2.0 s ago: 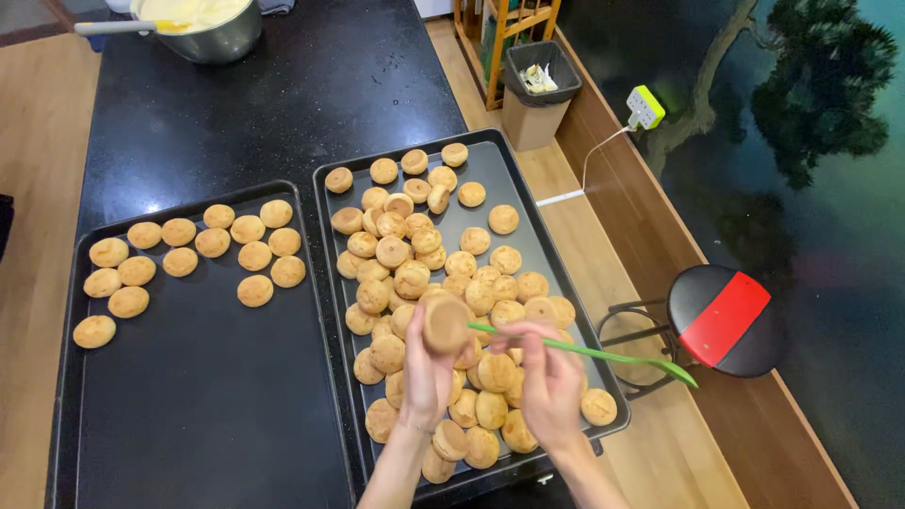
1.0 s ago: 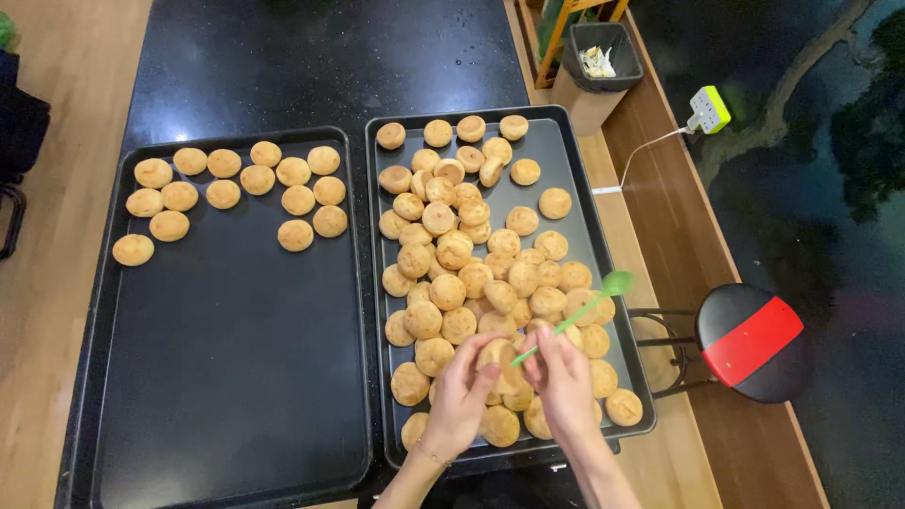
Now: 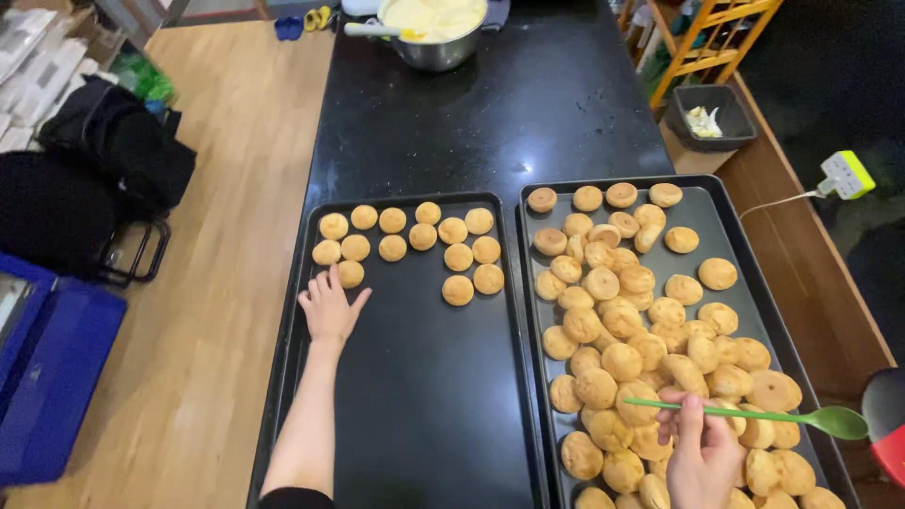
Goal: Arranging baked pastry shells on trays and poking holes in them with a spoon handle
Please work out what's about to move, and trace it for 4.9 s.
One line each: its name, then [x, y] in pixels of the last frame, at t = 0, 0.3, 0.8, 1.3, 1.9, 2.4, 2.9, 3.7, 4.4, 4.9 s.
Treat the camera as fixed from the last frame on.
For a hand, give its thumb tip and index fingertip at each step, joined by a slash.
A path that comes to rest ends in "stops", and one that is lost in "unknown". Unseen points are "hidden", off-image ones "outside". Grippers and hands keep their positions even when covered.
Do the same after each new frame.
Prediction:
long green plastic spoon: [749, 414] [744, 425] [789, 494] [856, 426] outside outside [892, 389] [897, 406] [724, 407] [756, 395]
round golden pastry shell: [412, 327] [488, 352] [695, 420] [787, 444] hidden hidden hidden hidden hidden hidden
round golden pastry shell: [325, 279] [361, 260] [675, 355] [732, 375] [702, 251] [752, 387] [765, 392] hidden hidden hidden
round golden pastry shell: [355, 247] [355, 247] [355, 247] [355, 247] [355, 247] [355, 247] [355, 247] [355, 247] [378, 243] [432, 334]
round golden pastry shell: [334, 225] [334, 225] [334, 225] [334, 225] [334, 225] [334, 225] [334, 225] [334, 225] [364, 220] [454, 277]
round golden pastry shell: [393, 247] [393, 247] [393, 247] [393, 247] [393, 247] [393, 247] [393, 247] [393, 247] [403, 253] [466, 360]
left hand: [369, 289]/[332, 266] [371, 259]/[358, 259] [647, 352]/[667, 358] [718, 381]/[724, 372] [691, 234]/[675, 217] [720, 350]/[765, 379] [784, 359]/[749, 345] [632, 223]/[602, 208] [402, 237]/[382, 215] [441, 350]/[427, 316]
right hand: [695, 398]/[666, 397] [684, 405]/[655, 403] [712, 442]/[692, 433] [792, 425]/[747, 429] outside/[853, 390] [882, 415]/[832, 402] [830, 379]/[781, 374] [851, 374]/[814, 368] [724, 397]/[699, 392] [707, 370]/[681, 370]

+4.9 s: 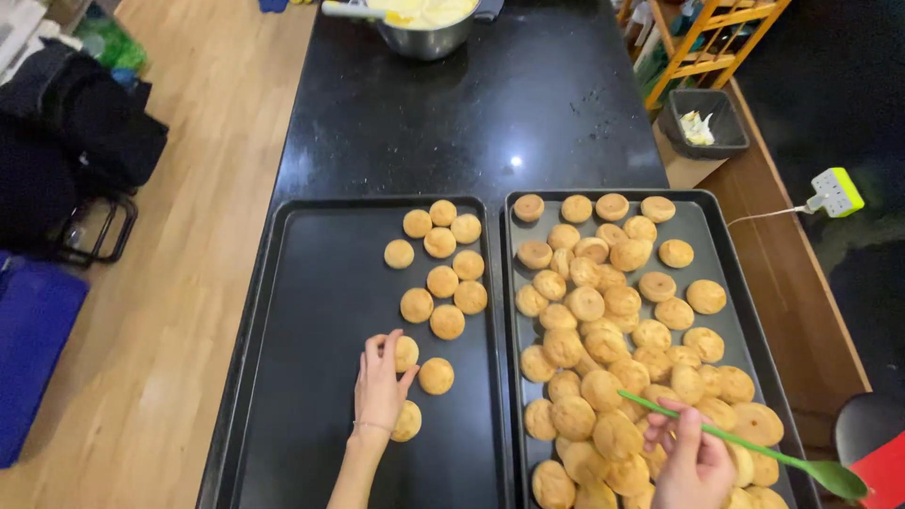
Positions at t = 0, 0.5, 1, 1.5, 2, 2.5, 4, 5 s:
long green plastic spoon: [742, 443] outside outside outside [768, 457] outside [827, 471] outside
round golden pastry shell: [404, 420] [404, 420] [404, 420] [404, 420] [451, 441] [515, 471] [659, 369] hidden
round golden pastry shell: [404, 352] [398, 416] [398, 416] [398, 416] [391, 400] [512, 419] [666, 345] [729, 452]
round golden pastry shell: [431, 297] [647, 467] [799, 493] hidden hidden hidden hidden hidden
left hand: [413, 369]/[400, 332] [590, 414]/[628, 426] [745, 453]/[732, 435] [701, 307]/[664, 263] [405, 407]/[374, 384] [489, 427]/[504, 400] [645, 357]/[614, 325] [669, 413]/[702, 423]
right hand: [692, 411]/[664, 408] [719, 494]/[675, 481] [793, 493]/[768, 473] [865, 461]/[816, 441] [709, 429]/[673, 420] outside [775, 453]/[731, 438] [739, 469]/[706, 449]

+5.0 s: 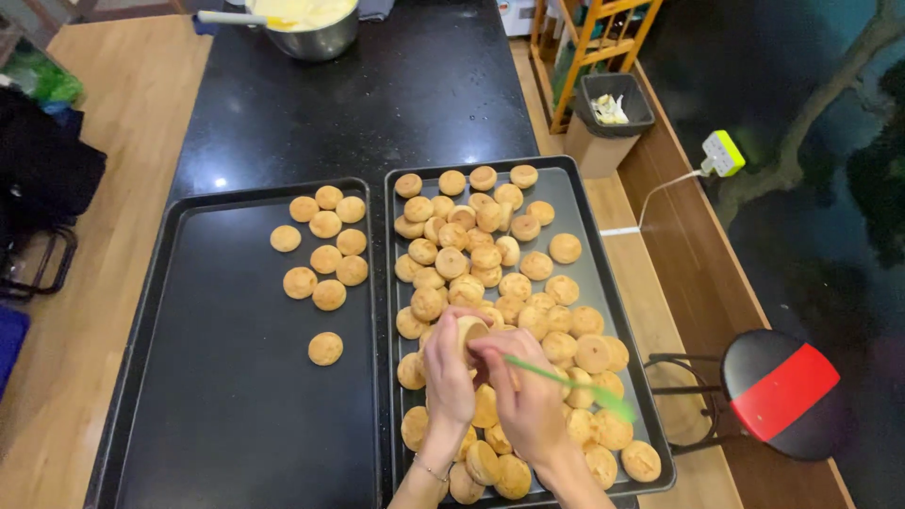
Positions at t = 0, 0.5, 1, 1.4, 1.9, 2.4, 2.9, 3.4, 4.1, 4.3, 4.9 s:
long green plastic spoon: [566, 382] [611, 310] [642, 327] [569, 351] [518, 447] [589, 380] [628, 298] [651, 347] [527, 400] [546, 399] [598, 414]
round golden pastry shell: [471, 336] [513, 333] hidden hidden hidden hidden hidden hidden hidden hidden hidden
round golden pastry shell: [325, 348] [325, 348] [325, 348] [330, 360] [445, 380] [521, 350] [532, 312] hidden hidden hidden hidden
round golden pastry shell: [300, 281] [300, 281] [300, 281] [300, 281] [300, 281] [300, 281] [300, 281] [300, 281] [421, 367] [452, 373] [503, 348]
left hand: [444, 318]/[484, 328] [516, 348]/[520, 313] [452, 227]/[428, 208] [340, 353]/[335, 343] [410, 353]/[465, 368] [541, 377]/[534, 325] [529, 300]/[543, 291] [354, 225]/[362, 192] [396, 335]/[441, 349] [429, 343]/[467, 359] [511, 343]/[518, 346]
right hand: [488, 352]/[472, 344] [564, 315]/[537, 337] [600, 306]/[574, 304] [518, 342]/[494, 344] [454, 406]/[445, 397] [566, 366]/[542, 362] [580, 300]/[550, 316] [614, 323]/[590, 327] [464, 378]/[444, 370] [487, 380]/[469, 373] [536, 372]/[523, 359]

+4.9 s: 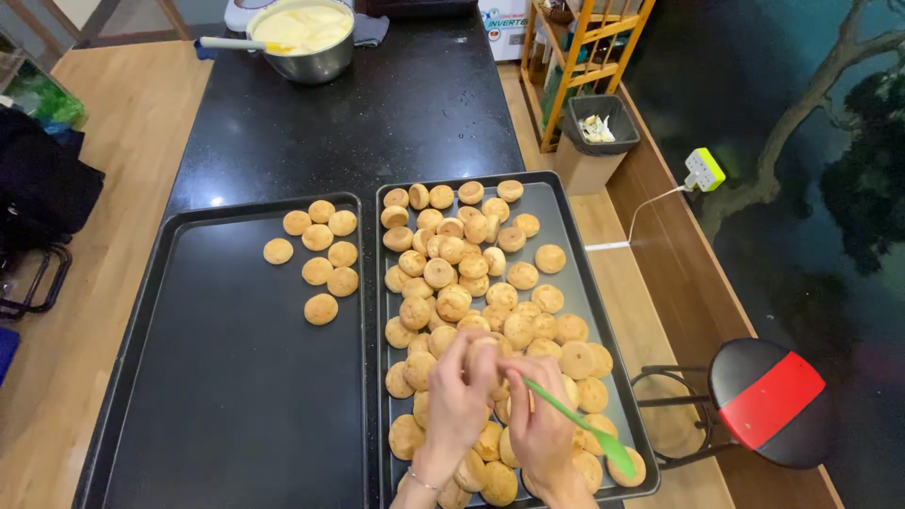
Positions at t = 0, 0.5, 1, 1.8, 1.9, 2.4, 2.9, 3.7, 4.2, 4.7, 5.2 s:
long green plastic spoon: [573, 416] [690, 370] [662, 388] [516, 369] [523, 358] [594, 398] [597, 318] [590, 381] [523, 395] [559, 342] [577, 311]
round golden pastry shell: [482, 353] [537, 283] hidden hidden hidden hidden hidden hidden hidden hidden hidden
round golden pastry shell: [321, 308] [321, 308] [322, 303] [440, 361] [450, 368] [494, 327] [512, 305] hidden hidden hidden hidden
round golden pastry shell: [277, 250] [277, 250] [277, 250] [277, 250] [277, 250] [277, 250] [277, 250] [273, 261] [431, 359] [488, 335] [443, 220]
left hand: [490, 348]/[498, 352] [549, 279]/[536, 269] [346, 308]/[310, 283] [425, 337]/[440, 360] [436, 338]/[439, 372] [495, 319]/[506, 315] [496, 282]/[517, 313] [281, 252]/[268, 262] [405, 329]/[448, 343] [493, 317]/[500, 343] [456, 216]/[455, 224]
right hand: [513, 376]/[502, 364] [644, 336]/[622, 333] [624, 360]/[603, 356] [461, 364]/[452, 363] [466, 366]/[460, 361] [531, 349]/[517, 339] [565, 306]/[539, 309] [551, 365]/[527, 364] [441, 359]/[429, 359] [510, 338]/[501, 342] [533, 299]/[512, 303]

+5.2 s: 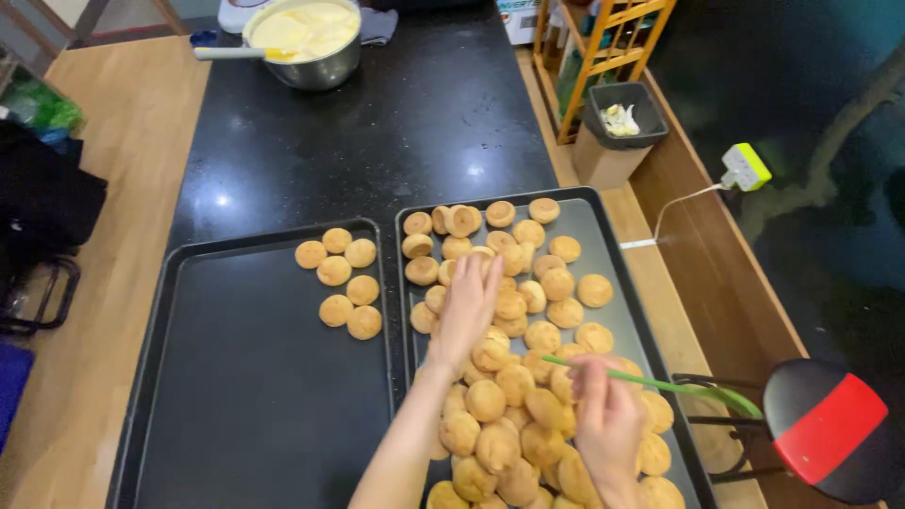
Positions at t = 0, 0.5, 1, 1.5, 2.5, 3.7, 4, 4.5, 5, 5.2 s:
long green plastic spoon: [653, 383] [702, 392] [644, 420] outside [654, 440] outside outside [722, 403] [739, 412] [723, 414]
round golden pastry shell: [310, 254] [302, 313] [293, 388] [508, 471] [561, 482] hidden hidden hidden hidden hidden
round golden pastry shell: [337, 240] [328, 247] [258, 358] [484, 393] [520, 402] [591, 469] [590, 436] [556, 310] hidden hidden
round golden pastry shell: [334, 270] [334, 270] [334, 270] [334, 270] [334, 270] [334, 270] [334, 270] [334, 270] [319, 283] [301, 291]
left hand: [499, 261]/[495, 265] [339, 257]/[336, 241] [248, 361]/[244, 355] [455, 402]/[464, 375] [501, 415]/[499, 371] [563, 428]/[608, 439] [585, 427]/[595, 406] [580, 320]/[547, 295] [343, 289]/[330, 253] [308, 277]/[288, 276]
right hand: [598, 366]/[571, 366] [655, 371]/[631, 371] [593, 411]/[561, 412] outside [609, 446]/[572, 462] [637, 489]/[598, 472] [633, 465]/[611, 448] [680, 383]/[649, 378] [692, 390]/[660, 388] [672, 393]/[641, 395]

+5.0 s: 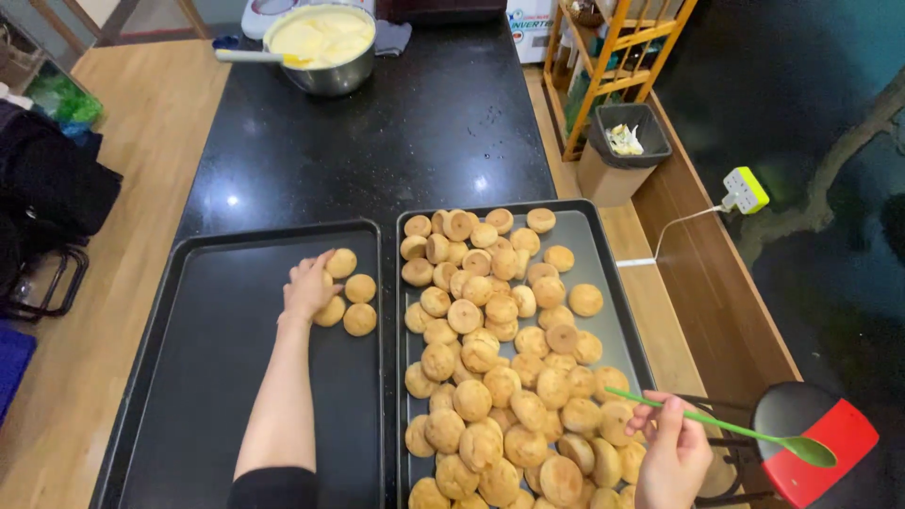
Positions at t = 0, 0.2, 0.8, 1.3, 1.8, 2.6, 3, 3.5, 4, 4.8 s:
long green plastic spoon: [721, 424] [704, 424] [697, 494] [695, 390] [742, 381] [643, 449] [661, 495] outside [708, 421] [656, 427]
round golden pastry shell: [320, 280] [301, 285] [565, 454] [602, 411] [545, 259] hidden hidden hidden hidden hidden
round golden pastry shell: [341, 263] [341, 263] [341, 263] [341, 263] [341, 263] [463, 375] [560, 452] [584, 416] [488, 231] hidden
left hand: [342, 288]/[333, 252] [309, 272]/[290, 270] [530, 403]/[567, 414] [606, 423]/[608, 384] [555, 273]/[547, 242] [447, 350]/[477, 351] [532, 406]/[580, 422] [615, 435]/[599, 387] [506, 259]/[503, 228] [362, 334]/[356, 289]
right hand: [676, 401]/[645, 398] [656, 402]/[625, 403] [599, 455]/[562, 448] [641, 389]/[606, 407] [696, 356]/[665, 354] [575, 416]/[543, 409] [575, 457]/[558, 455] [631, 454]/[612, 431] [677, 399]/[652, 386] [612, 411]/[575, 403]

